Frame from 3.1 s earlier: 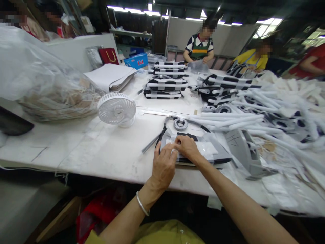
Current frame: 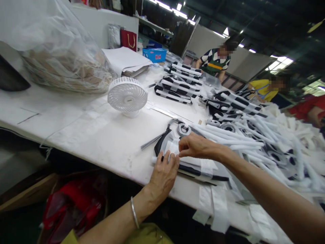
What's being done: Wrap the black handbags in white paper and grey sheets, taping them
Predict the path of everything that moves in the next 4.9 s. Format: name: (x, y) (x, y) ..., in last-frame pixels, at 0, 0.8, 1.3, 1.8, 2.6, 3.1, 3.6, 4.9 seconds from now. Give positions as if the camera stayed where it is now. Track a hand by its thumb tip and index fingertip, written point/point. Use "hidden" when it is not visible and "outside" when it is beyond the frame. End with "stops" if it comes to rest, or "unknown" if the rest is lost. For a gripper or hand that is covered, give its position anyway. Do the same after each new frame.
black handbag in grey and white wrapping: (190, 160) (190, 156) (188, 155) (190, 153) (190, 157) (186, 157) (186, 156) (189, 157)
strip of clear tape: (174, 148) (166, 146) (170, 143) (173, 144) (175, 145) (172, 143) hidden hidden
left hand: (172, 166)/(178, 157) (173, 166)/(178, 156) (173, 165)/(178, 156) (171, 166)/(178, 156) (175, 142)/(178, 141) (174, 131)/(172, 133) (183, 134)/(182, 132) (182, 155)/(181, 140)
right hand: (180, 154)/(182, 156) (171, 150)/(174, 146) (173, 146)/(176, 138) (177, 139)/(176, 138) (180, 138)/(177, 135) (179, 140)/(177, 137) (189, 134)/(185, 132) (205, 165)/(202, 152)

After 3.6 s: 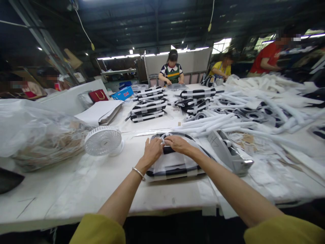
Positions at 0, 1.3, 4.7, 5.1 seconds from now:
black handbag in grey and white wrapping: (175, 162) (176, 161) (168, 162) (168, 162)
small brown hang tag in clear sleeve: hidden hidden (248, 133) (190, 198)
left hand: (162, 145)/(162, 143) (167, 163)/(162, 151) unknown
right hand: (166, 142)/(165, 142) (191, 160)/(186, 150) (249, 108)/(247, 113) (186, 172)/(188, 175)

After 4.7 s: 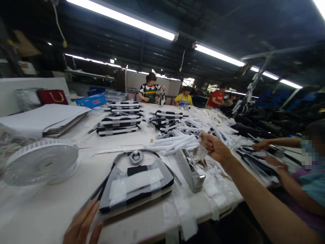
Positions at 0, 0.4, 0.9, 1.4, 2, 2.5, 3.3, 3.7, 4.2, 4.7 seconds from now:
small brown hang tag in clear sleeve: (201, 152) (154, 222) outside outside (104, 206) (126, 178) (128, 173) (124, 173) (113, 161) (117, 163)
right hand: (201, 134)/(200, 137) (153, 193)/(154, 197) (134, 227)/(146, 227) (131, 199)/(133, 204) (109, 173)/(116, 175) (119, 169)/(119, 169) (118, 166)/(119, 166) (103, 163)/(111, 163) (109, 166)/(111, 159) (115, 166)/(115, 159)

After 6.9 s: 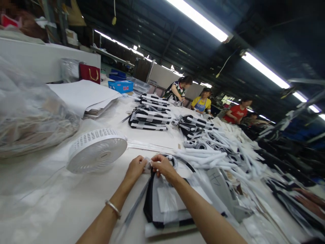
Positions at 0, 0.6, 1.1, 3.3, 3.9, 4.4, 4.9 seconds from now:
small brown hang tag in clear sleeve: (147, 164) (143, 157) (147, 167) (145, 172) stops
left hand: (148, 159)/(145, 164) (140, 153)/(140, 155) (148, 158)/(146, 161) (144, 157)/(143, 159) stops

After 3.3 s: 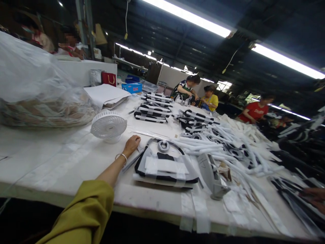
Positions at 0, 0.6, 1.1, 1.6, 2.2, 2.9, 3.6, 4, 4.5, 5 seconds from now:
left hand: (142, 138)/(141, 140) (142, 138)/(140, 140) (141, 138)/(140, 140) (140, 138)/(141, 139) (155, 174)/(158, 160) (154, 180)/(156, 165) (154, 179)/(152, 162) (148, 181)/(152, 165) (139, 175)/(149, 163) (136, 173)/(146, 162)

